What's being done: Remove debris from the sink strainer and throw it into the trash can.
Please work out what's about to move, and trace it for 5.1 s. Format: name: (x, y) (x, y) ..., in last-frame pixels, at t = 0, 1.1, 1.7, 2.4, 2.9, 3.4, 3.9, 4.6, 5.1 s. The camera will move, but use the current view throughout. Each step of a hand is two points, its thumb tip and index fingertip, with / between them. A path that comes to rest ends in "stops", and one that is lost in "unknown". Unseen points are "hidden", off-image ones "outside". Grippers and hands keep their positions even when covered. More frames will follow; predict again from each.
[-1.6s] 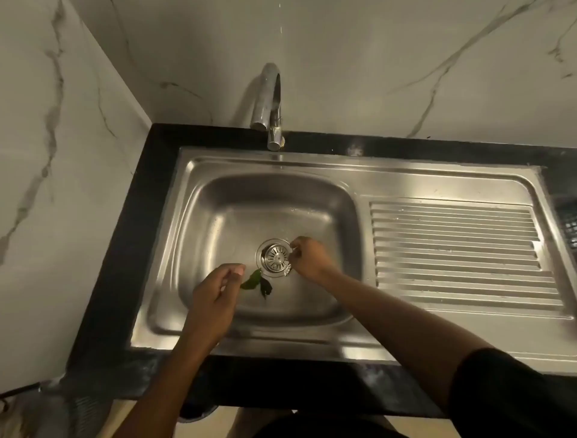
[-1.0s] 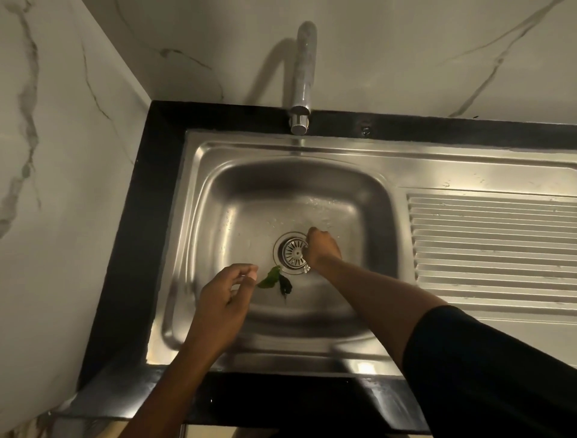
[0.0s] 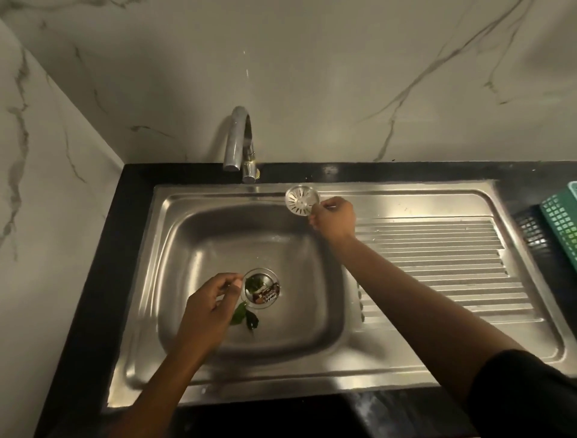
round metal sink strainer: (302, 200) (316, 178) (316, 178) (316, 178) (316, 178) (316, 178) (316, 178) (316, 178) hidden
green leaves: (244, 316) (244, 316) (244, 316) (246, 316) (252, 319) (241, 300) (231, 292) (172, 384) outside
crumpled printed wrapper with scraps: (263, 291) (263, 291) (254, 290) (256, 288) (256, 288) (266, 276) (263, 288) (196, 397) outside
left hand: (237, 281)/(244, 277) (232, 284)/(236, 279) (233, 303)/(225, 291) (242, 313)/(234, 302) (251, 317)/(243, 308) (235, 300)/(235, 297) (217, 300)/(217, 293) outside/(138, 437) outside
right hand: (313, 209)/(317, 208) (315, 203)/(313, 212) (261, 296)/(251, 280) (272, 298)/(257, 292) (264, 298)/(260, 294) (266, 281)/(264, 282) (254, 283)/(256, 286) (182, 396)/(182, 390) outside

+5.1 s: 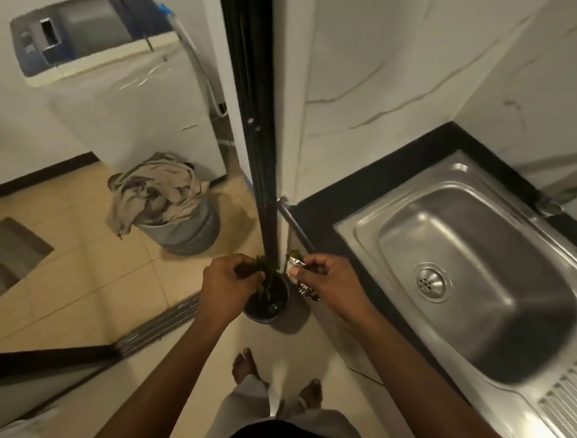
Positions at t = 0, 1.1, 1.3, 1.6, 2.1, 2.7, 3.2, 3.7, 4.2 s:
green leaves: (264, 274) (255, 303) (259, 302) (268, 303) stops
crumpled printed wrapper with scraps: (301, 275) (262, 294) (258, 293) (263, 306) hidden hidden hidden hidden (278, 316)
left hand: (262, 275)/(261, 267) (239, 302)/(239, 300) (241, 298)/(241, 293) (237, 296)/(238, 291) (242, 290)/(244, 284) (247, 339)/(249, 336) (252, 346)/(252, 344) (252, 338)/(253, 337) (253, 322)/(255, 321)
right hand: (291, 269)/(291, 266) (258, 292)/(261, 292) (257, 288)/(262, 285) (259, 284)/(260, 281) (282, 289)/(281, 285) (282, 332)/(281, 328) (272, 334)/(275, 324) (277, 334)/(282, 325) (275, 322)/(272, 316)

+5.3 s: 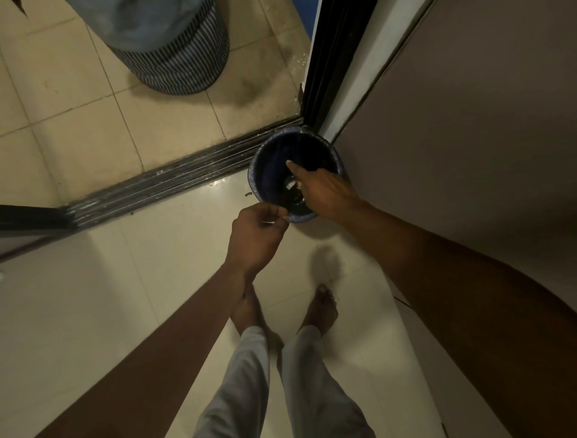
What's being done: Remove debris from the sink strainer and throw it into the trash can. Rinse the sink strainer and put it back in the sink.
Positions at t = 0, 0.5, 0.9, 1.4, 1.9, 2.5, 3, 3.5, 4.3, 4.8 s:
crumpled printed wrapper with scraps: (293, 184) (293, 197) (293, 197) (293, 197) (293, 197) hidden hidden hidden hidden hidden
left hand: (283, 216)/(288, 212) (276, 209)/(280, 203) (318, 193)/(331, 175) unknown
right hand: (305, 186)/(290, 158) (307, 178)/(303, 175) (407, 194)/(396, 169) unknown

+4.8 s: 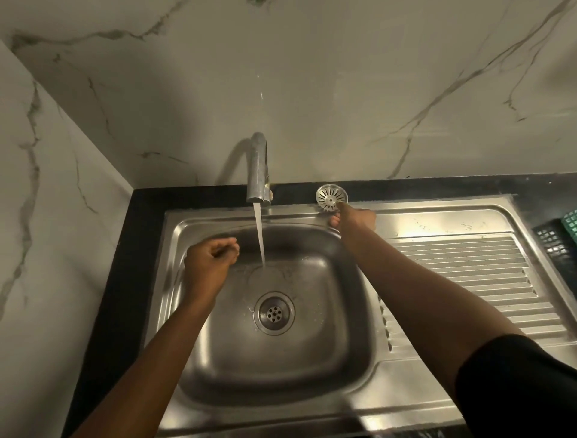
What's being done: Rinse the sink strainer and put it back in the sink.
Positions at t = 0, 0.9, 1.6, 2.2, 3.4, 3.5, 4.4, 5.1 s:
round metal sink strainer: (331, 197) (271, 260) (247, 255) (268, 252) (270, 239) (276, 240) (259, 250) (281, 279)
left hand: (237, 250)/(237, 240) (254, 257)/(256, 258) (231, 268)/(232, 268) (252, 251)/(252, 244) (255, 235)/(259, 232) (261, 232)/(263, 230) (237, 243)/(238, 235) (250, 225)/(249, 196)
right hand: (335, 203)/(341, 212) (287, 260)/(288, 265) (261, 242)/(256, 241) (286, 250)/(276, 241) (286, 235)/(282, 228) (291, 238)/(287, 230) (273, 242)/(267, 238) (299, 283)/(299, 278)

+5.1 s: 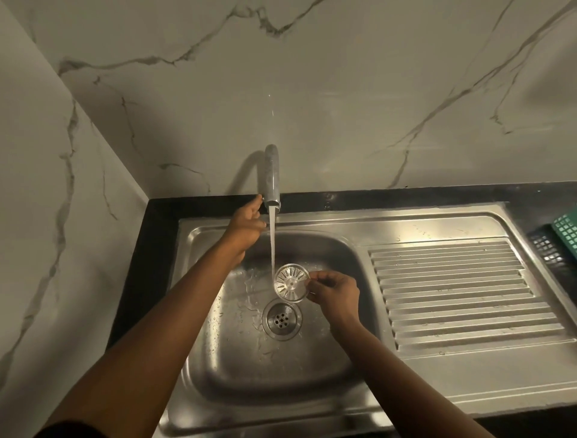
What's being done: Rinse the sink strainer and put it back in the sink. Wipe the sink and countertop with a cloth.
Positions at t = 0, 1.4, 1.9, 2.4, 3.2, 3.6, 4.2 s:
round metal sink strainer: (291, 282) (283, 317) stops
left hand: (261, 231)/(260, 204) (250, 316)/(254, 310) (248, 322)/(253, 317) (268, 318)/(273, 311) (423, 347)/(431, 346) (565, 363)/(570, 358) outside
right hand: (309, 284)/(308, 280) (298, 314)/(294, 309) (301, 317)/(296, 314) (307, 319)/(300, 314) (486, 373)/(475, 362) outside outside

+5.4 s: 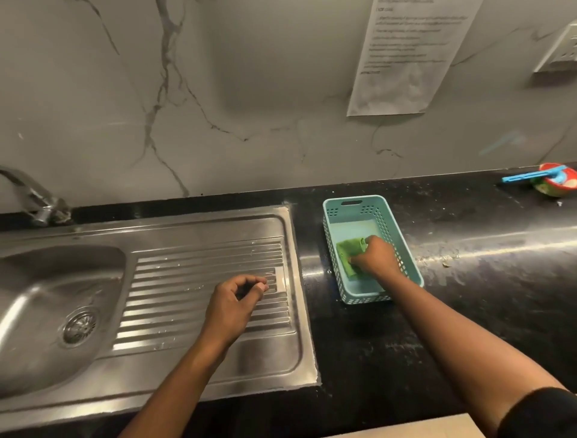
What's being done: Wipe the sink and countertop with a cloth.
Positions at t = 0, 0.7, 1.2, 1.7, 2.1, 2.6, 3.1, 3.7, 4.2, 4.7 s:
green cloth: (352, 256) (278, 224) (274, 215) (164, 242) (269, 230) (176, 249) (272, 248) (160, 262) (248, 228) (180, 260)
left hand: (260, 284)/(266, 279) (208, 286)/(212, 280) (147, 288)/(151, 281) (117, 297)/(120, 291) (122, 295)/(125, 288) (100, 293)/(106, 287) (115, 292)/(120, 287) (80, 291)/(88, 287) (86, 293)/(91, 288) (74, 294)/(83, 289)
right hand: (353, 263)/(364, 251) (275, 223)/(276, 216) (257, 225)/(266, 205) (162, 261)/(149, 237) (265, 246)/(262, 219) (155, 270)/(164, 242) (263, 265)/(267, 241) (135, 286)/(146, 258) (245, 223)/(245, 221) (166, 279)/(177, 256)

